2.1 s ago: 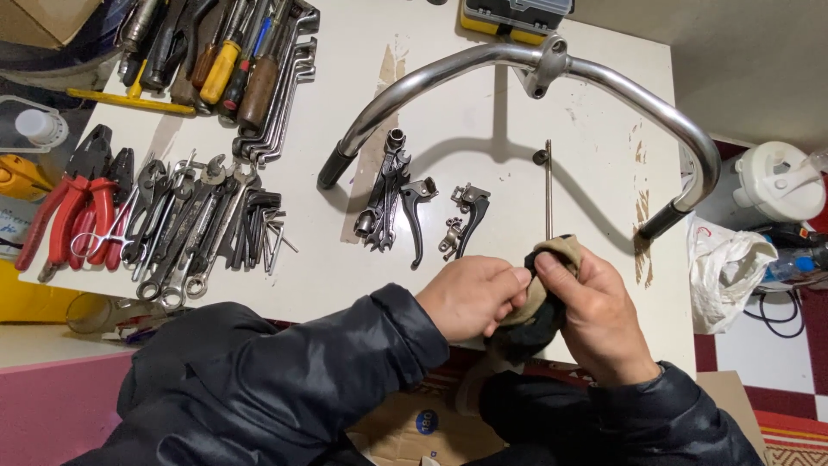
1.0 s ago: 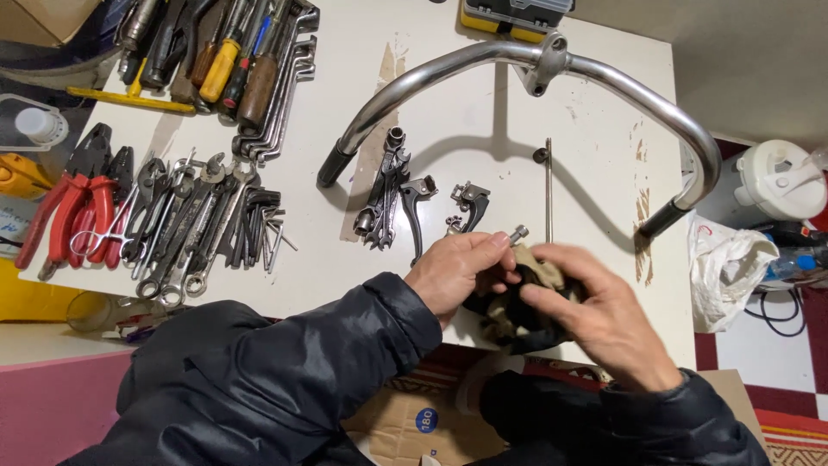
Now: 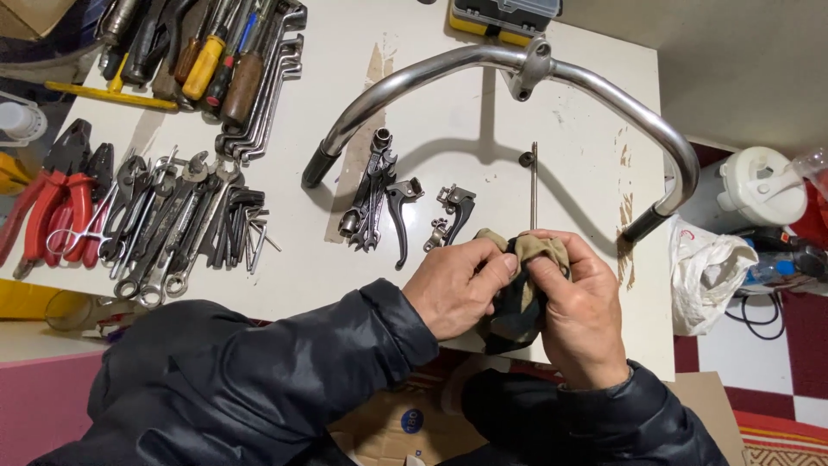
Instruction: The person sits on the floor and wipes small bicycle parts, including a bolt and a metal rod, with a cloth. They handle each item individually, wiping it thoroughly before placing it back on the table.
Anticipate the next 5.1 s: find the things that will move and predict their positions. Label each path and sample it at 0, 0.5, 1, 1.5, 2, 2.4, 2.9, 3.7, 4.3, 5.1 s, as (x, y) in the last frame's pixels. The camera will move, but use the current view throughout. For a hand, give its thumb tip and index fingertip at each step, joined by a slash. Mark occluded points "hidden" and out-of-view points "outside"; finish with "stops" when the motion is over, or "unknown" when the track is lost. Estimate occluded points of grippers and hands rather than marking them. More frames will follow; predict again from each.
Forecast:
black and tan striped cloth: (520, 291) (530, 305) (523, 315) (525, 305) (513, 306) (518, 329) (518, 328) (523, 293) (508, 333) (515, 324)
short steel bolt: hidden hidden hidden (518, 240) (535, 252) (523, 265) (507, 281) (499, 264) hidden hidden
left hand: (513, 256)/(503, 285) (514, 259)/(504, 281) (513, 261)/(506, 278) (506, 244)/(514, 270) (511, 256)/(498, 269) (515, 277)/(512, 268) (506, 282)/(509, 275) (484, 257)/(482, 265) (498, 269)/(497, 278) (504, 268)/(482, 301)
right hand: (528, 254)/(525, 234) (537, 266)/(529, 250) (538, 280)/(535, 264) (558, 270)/(543, 258) (538, 275)/(536, 255) (520, 308)/(514, 285) (524, 302)/(517, 281) (566, 257)/(570, 235) (511, 298)/(510, 269) (525, 310)/(521, 289)

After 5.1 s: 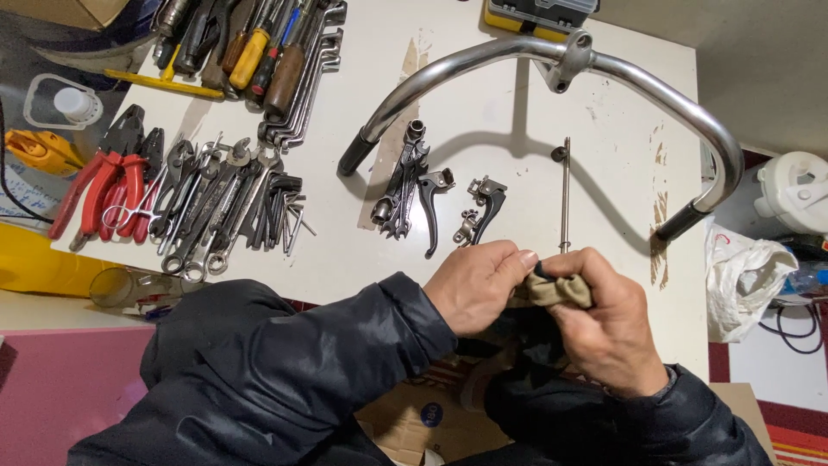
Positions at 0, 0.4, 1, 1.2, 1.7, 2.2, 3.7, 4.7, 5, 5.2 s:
black and tan striped cloth: (541, 311) (542, 338) (542, 321) (542, 313) (537, 319) (539, 313) (536, 320) (539, 318) (535, 318) (538, 339)
left hand: (532, 254)/(508, 288) (537, 263)/(516, 274) (533, 265)/(531, 266) (532, 263)/(523, 274) (539, 266)/(515, 296) (533, 260)/(517, 284) (531, 257)/(512, 287) (537, 262)/(506, 289) (530, 254)/(514, 280) (532, 268)/(522, 270)
right hand: (551, 297)/(548, 277) (556, 291)/(554, 263) (560, 277)/(559, 263) (548, 290)/(554, 273) (545, 277)/(560, 285) (545, 286)/(542, 265) (549, 286)/(546, 278) (559, 289)/(557, 275) (553, 292)/(548, 277) (549, 285)/(550, 271)

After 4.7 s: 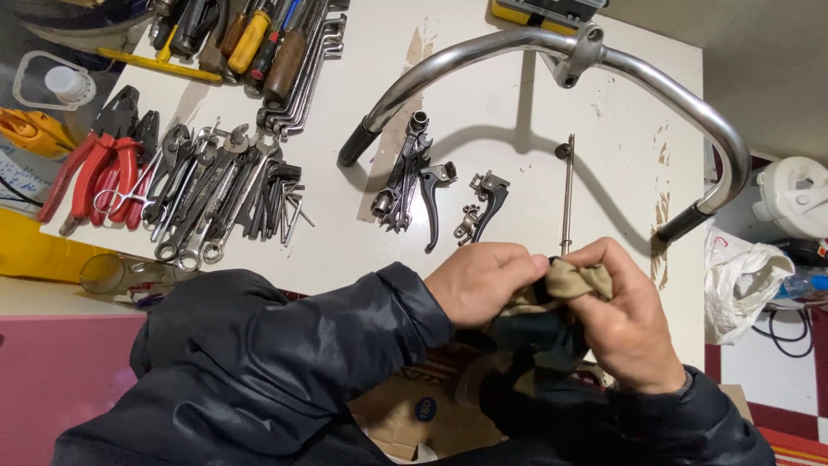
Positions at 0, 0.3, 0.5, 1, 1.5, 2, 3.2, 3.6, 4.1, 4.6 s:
black and tan striped cloth: (543, 317) (539, 317) (541, 339) (533, 315) (558, 283) (568, 279) (542, 313) (534, 302) (541, 301) (545, 311)
short steel bolt: hidden hidden hidden (527, 269) (522, 252) (529, 251) hidden hidden (533, 252) (542, 267)
left hand: (543, 260)/(511, 287) (537, 253)/(520, 278) (539, 267)/(528, 269) (525, 243)/(515, 287) (514, 229)/(505, 267) (519, 227)/(512, 266) (546, 254)/(537, 263) (531, 246)/(523, 284) (519, 239)/(516, 263) (531, 249)/(531, 279)
right hand: (564, 288)/(563, 275) (558, 291)/(553, 276) (554, 284)/(556, 270) (551, 281)/(547, 272) (632, 242)/(608, 223) (660, 225)/(607, 216) (556, 270)/(536, 292) (547, 276)/(542, 289) (566, 250)/(554, 267) (563, 252)/(544, 252)

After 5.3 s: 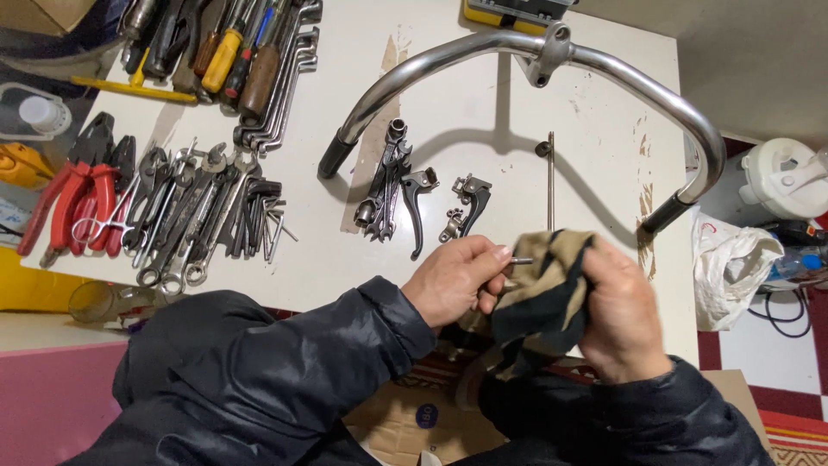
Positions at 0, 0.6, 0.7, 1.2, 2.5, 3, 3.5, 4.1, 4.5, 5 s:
black and tan striped cloth: (541, 298) (717, 277) (728, 281) (756, 292) (641, 277) (637, 279) (631, 284) (597, 301) (581, 305) (586, 310)
short steel bolt: (519, 261) (513, 222) (521, 211) (562, 205) (529, 256) (529, 257) (526, 259) (537, 259) (545, 261) (554, 265)
left hand: (506, 252)/(504, 274) (512, 220)/(508, 215) (522, 214)/(516, 211) (560, 213)/(555, 205) (526, 247)/(526, 258) (528, 245)/(526, 257) (524, 253)/(531, 255) (532, 251)/(537, 259) (542, 263)/(536, 262) (551, 266)/(548, 273)
right hand: (565, 249)/(551, 250) (796, 255)/(796, 254) (814, 258)/(810, 258) outside (687, 240)/(683, 224) (675, 240)/(675, 223) (667, 239)/(663, 229) (609, 270)/(592, 248) (586, 285)/(565, 258) (593, 287)/(574, 261)

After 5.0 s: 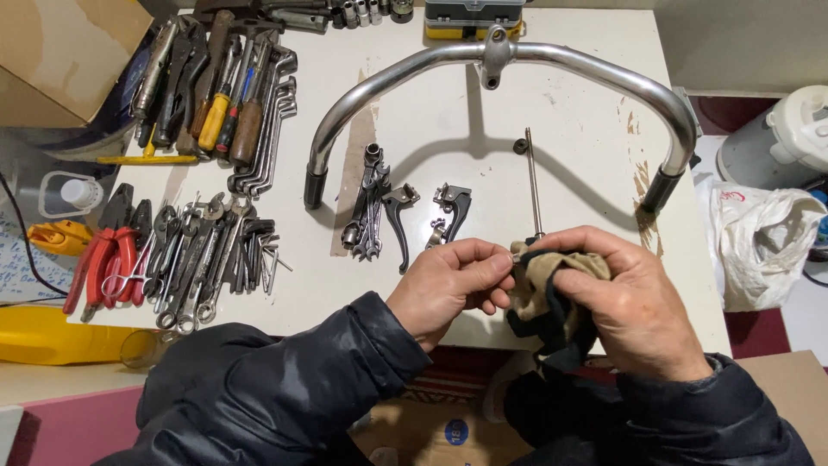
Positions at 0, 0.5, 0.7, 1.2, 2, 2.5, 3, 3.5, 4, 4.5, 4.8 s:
black and tan striped cloth: (550, 300) (551, 312) (554, 314) (550, 314) (541, 315) (536, 313) (539, 311) (540, 317) (541, 317) (524, 315) (515, 301)
short steel bolt: (514, 259) (521, 274) (520, 275) (520, 294) (513, 281) (514, 277) (516, 267) (514, 272) (520, 287) (502, 280) (501, 252)
left hand: (509, 260)/(510, 268) (509, 272)/(519, 274) (509, 272)/(516, 280) (511, 281)/(508, 311) (504, 278)/(507, 283) (503, 274)/(507, 286) (501, 265)/(507, 281) (503, 266)/(510, 277) (511, 276)/(506, 302) (502, 263)/(492, 304) (491, 245)/(488, 287)
right hand: (553, 276)/(532, 252) (551, 281)/(533, 261) (554, 287)/(541, 268) (544, 309)/(536, 302) (545, 302)/(526, 281) (541, 299)/(524, 279) (544, 291)/(529, 262) (543, 296)/(521, 260) (549, 302)/(523, 281) (544, 302)/(514, 277) (533, 285)/(511, 246)

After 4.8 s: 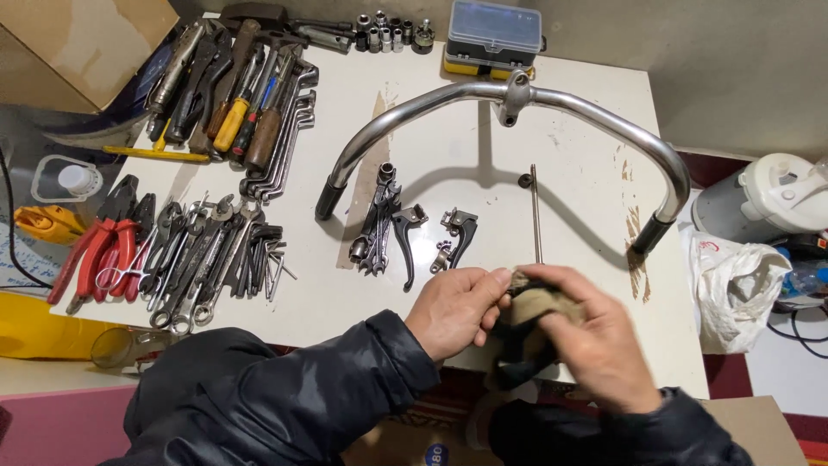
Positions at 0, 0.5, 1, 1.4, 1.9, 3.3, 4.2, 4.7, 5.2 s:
black and tan striped cloth: (525, 326) (536, 337) (531, 340) (527, 339) (529, 334) (588, 157) (572, 182) (585, 294) (590, 280)
short steel bolt: (515, 278) (523, 282) hidden hidden hidden (508, 302) (508, 310) (504, 279) hidden
left hand: (506, 271)/(500, 311) (518, 294)/(508, 289) (516, 289)/(506, 302) (511, 286)/(491, 320) (513, 289)/(495, 315) (507, 295)/(490, 310) (504, 303)/(490, 315) (497, 272)/(494, 275) (508, 237)/(500, 235)
right hand: (544, 312)/(524, 273) (551, 298)/(538, 276) (540, 305)/(527, 287) (540, 317)/(522, 292) (548, 332)/(519, 298) (594, 191)/(596, 178) (594, 196)/(592, 194) (584, 317)/(600, 302) (570, 310)/(595, 292)

